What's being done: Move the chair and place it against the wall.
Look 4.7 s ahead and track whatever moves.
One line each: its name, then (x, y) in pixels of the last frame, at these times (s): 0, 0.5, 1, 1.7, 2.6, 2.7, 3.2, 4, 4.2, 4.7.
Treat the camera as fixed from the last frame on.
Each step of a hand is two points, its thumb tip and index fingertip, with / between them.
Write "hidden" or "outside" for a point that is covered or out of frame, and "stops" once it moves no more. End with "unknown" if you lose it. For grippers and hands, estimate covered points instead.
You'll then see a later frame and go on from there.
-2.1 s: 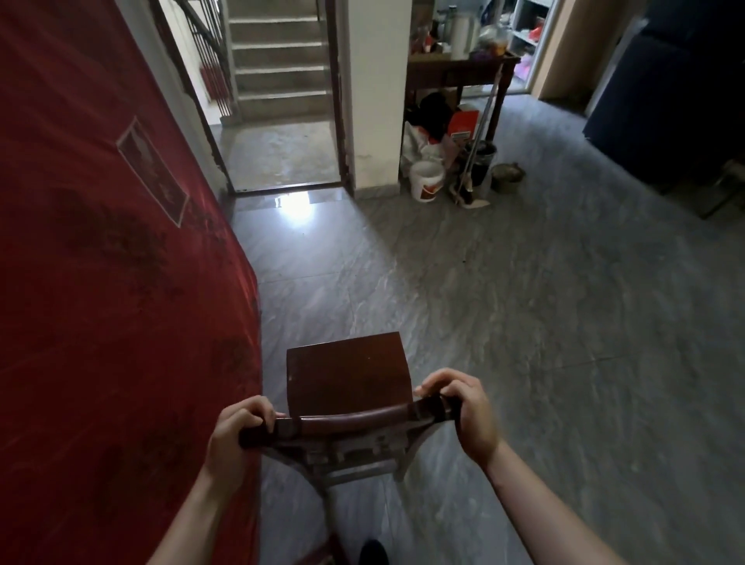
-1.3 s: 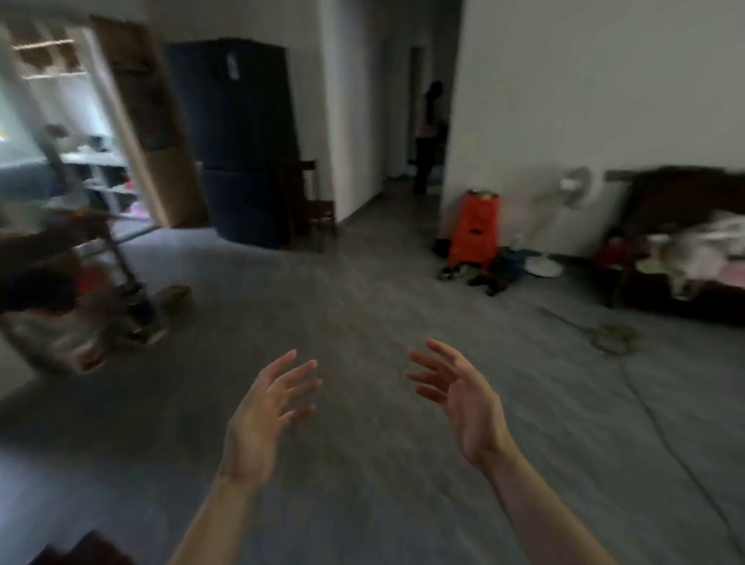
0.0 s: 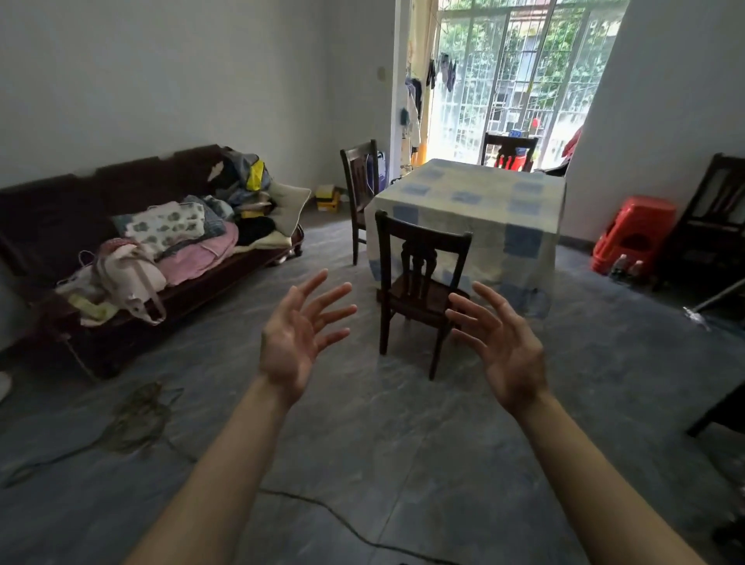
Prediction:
dark wooden chair with curved carved back: (419, 291) (419, 291) (419, 291) (418, 284) (455, 290) (469, 299) (572, 398) outside hidden hidden
left hand: (297, 284)/(329, 273) (351, 187)/(368, 187) (374, 177)/(382, 178) (387, 215)/(393, 216) (460, 195)/(458, 191) (487, 198)/(482, 193) (664, 251)/(656, 251) unknown
right hand: (503, 303)/(474, 286) (475, 209)/(462, 204) (468, 201)/(464, 200) (474, 235)/(464, 232) (519, 246)/(505, 242) (530, 262)/(514, 252) (598, 419)/(587, 376) unknown

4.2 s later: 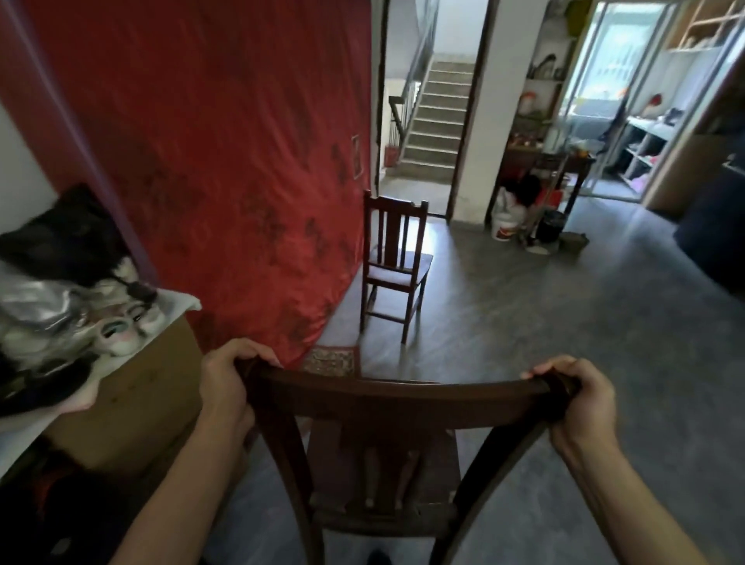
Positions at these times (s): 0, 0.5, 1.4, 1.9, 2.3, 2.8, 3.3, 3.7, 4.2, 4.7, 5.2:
dark wooden chair with curved carved back: (384, 466) (365, 357) (360, 323) (357, 338) (359, 339) (371, 341) stops
left hand: (258, 353)/(263, 359) (297, 231)/(300, 234) (308, 219)/(315, 221) (304, 242)/(311, 243) (306, 246)/(315, 246) (388, 196)/(404, 195) (654, 288)/(693, 315) unknown
right hand: (556, 367)/(548, 372) (460, 263)/(448, 256) (410, 239)/(401, 239) (413, 264)/(403, 263) (413, 262)/(404, 258) (486, 236)/(481, 227) outside unknown

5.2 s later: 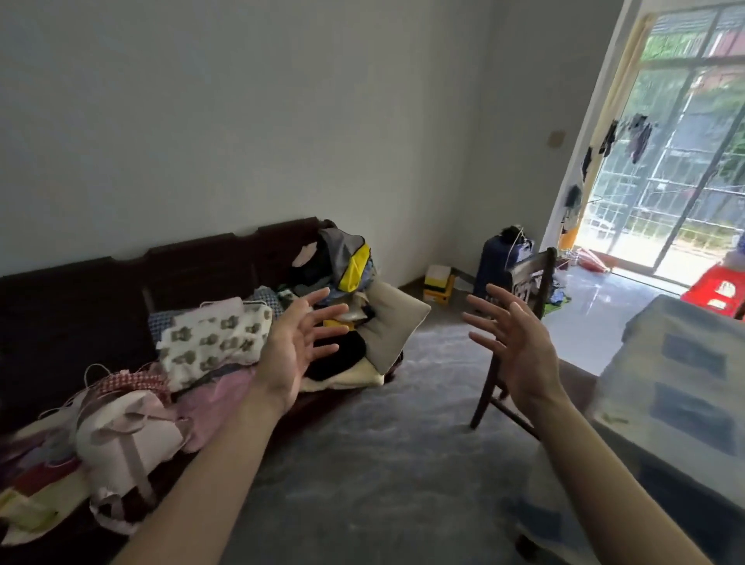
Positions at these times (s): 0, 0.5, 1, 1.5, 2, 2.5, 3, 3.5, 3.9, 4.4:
dark wooden chair with curved carved back: (530, 344) (530, 344) (530, 344) (530, 344) (530, 344) (530, 344) (529, 338) (506, 331) (467, 353) (428, 415)
left hand: (301, 296)/(329, 290) (423, 213)/(434, 217) (457, 201)/(468, 207) (499, 220)/(507, 228) (534, 220)/(542, 228) (559, 238)/(563, 242) (558, 255)/(554, 255) (571, 245)/(568, 249) (552, 266)/(547, 270) (552, 299)/(545, 301)
right hand: (510, 300)/(486, 286) (513, 230)/(508, 225) (521, 225)/(517, 221) (518, 255)/(524, 254) (518, 259)/(530, 263) (515, 272)/(525, 276) (520, 280)/(521, 278) (503, 272)/(502, 271) (431, 268)/(437, 266) (360, 277)/(371, 280)

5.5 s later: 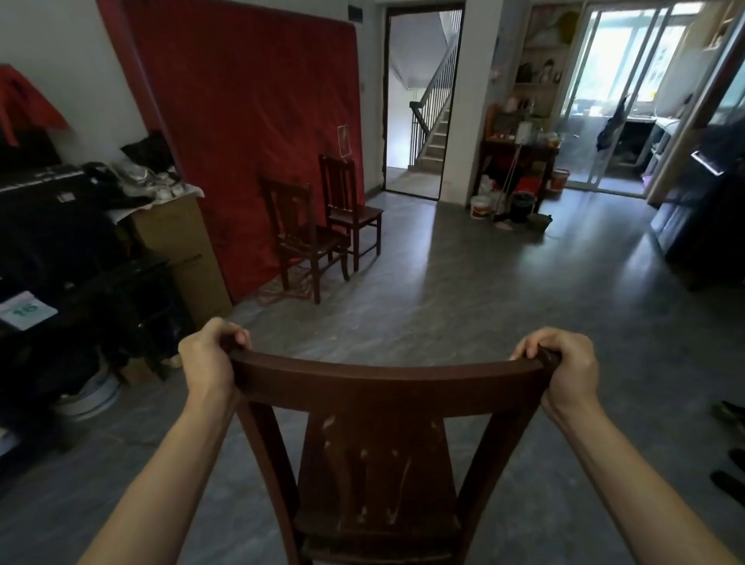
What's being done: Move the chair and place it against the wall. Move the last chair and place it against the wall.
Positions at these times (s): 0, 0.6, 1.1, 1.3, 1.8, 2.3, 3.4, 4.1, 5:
dark wooden chair with curved carved back: (378, 466) (351, 287) (366, 238) (372, 224) (384, 201) (396, 200) (394, 212) (389, 206) hidden
left hand: (239, 326)/(243, 342) (284, 176)/(283, 180) (327, 149)/(328, 149) (337, 142)/(337, 142) (358, 134)/(357, 134) (376, 139)/(377, 138) (369, 160)/(370, 161) (365, 151)/(369, 150) (448, 164)/(452, 168)
right hand: (540, 343)/(524, 356) (419, 191)/(409, 193) (417, 164)/(410, 165) (416, 154)/(410, 155) (418, 142)/(413, 142) (429, 150)/(425, 150) (420, 169)/(415, 168) (409, 161)/(408, 159) (418, 182)/(434, 184)

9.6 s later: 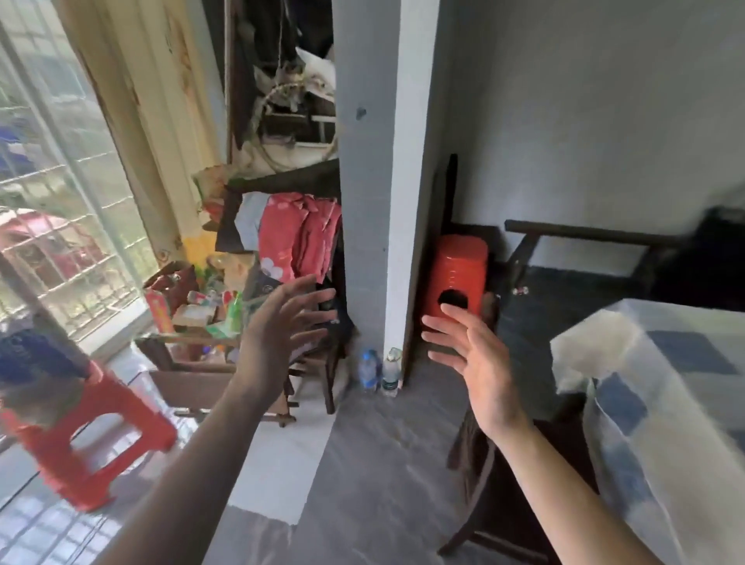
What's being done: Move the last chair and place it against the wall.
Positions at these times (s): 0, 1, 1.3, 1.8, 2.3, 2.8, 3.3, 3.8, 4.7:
dark wooden chair with curved carved back: (501, 466) (501, 466) (501, 466) (501, 466) (497, 463) (468, 521) outside outside hidden
left hand: (287, 286)/(320, 279) (503, 255)/(515, 264) (521, 294)/(527, 303) (509, 305)/(507, 315) (500, 309)/(496, 309) (578, 348)/(570, 338) outside unknown
right hand: (466, 325)/(443, 308) (588, 395)/(595, 386) (553, 411)/(564, 409) (530, 421)/(542, 420) (522, 451)/(508, 432) (534, 541)/(518, 519) outside unknown

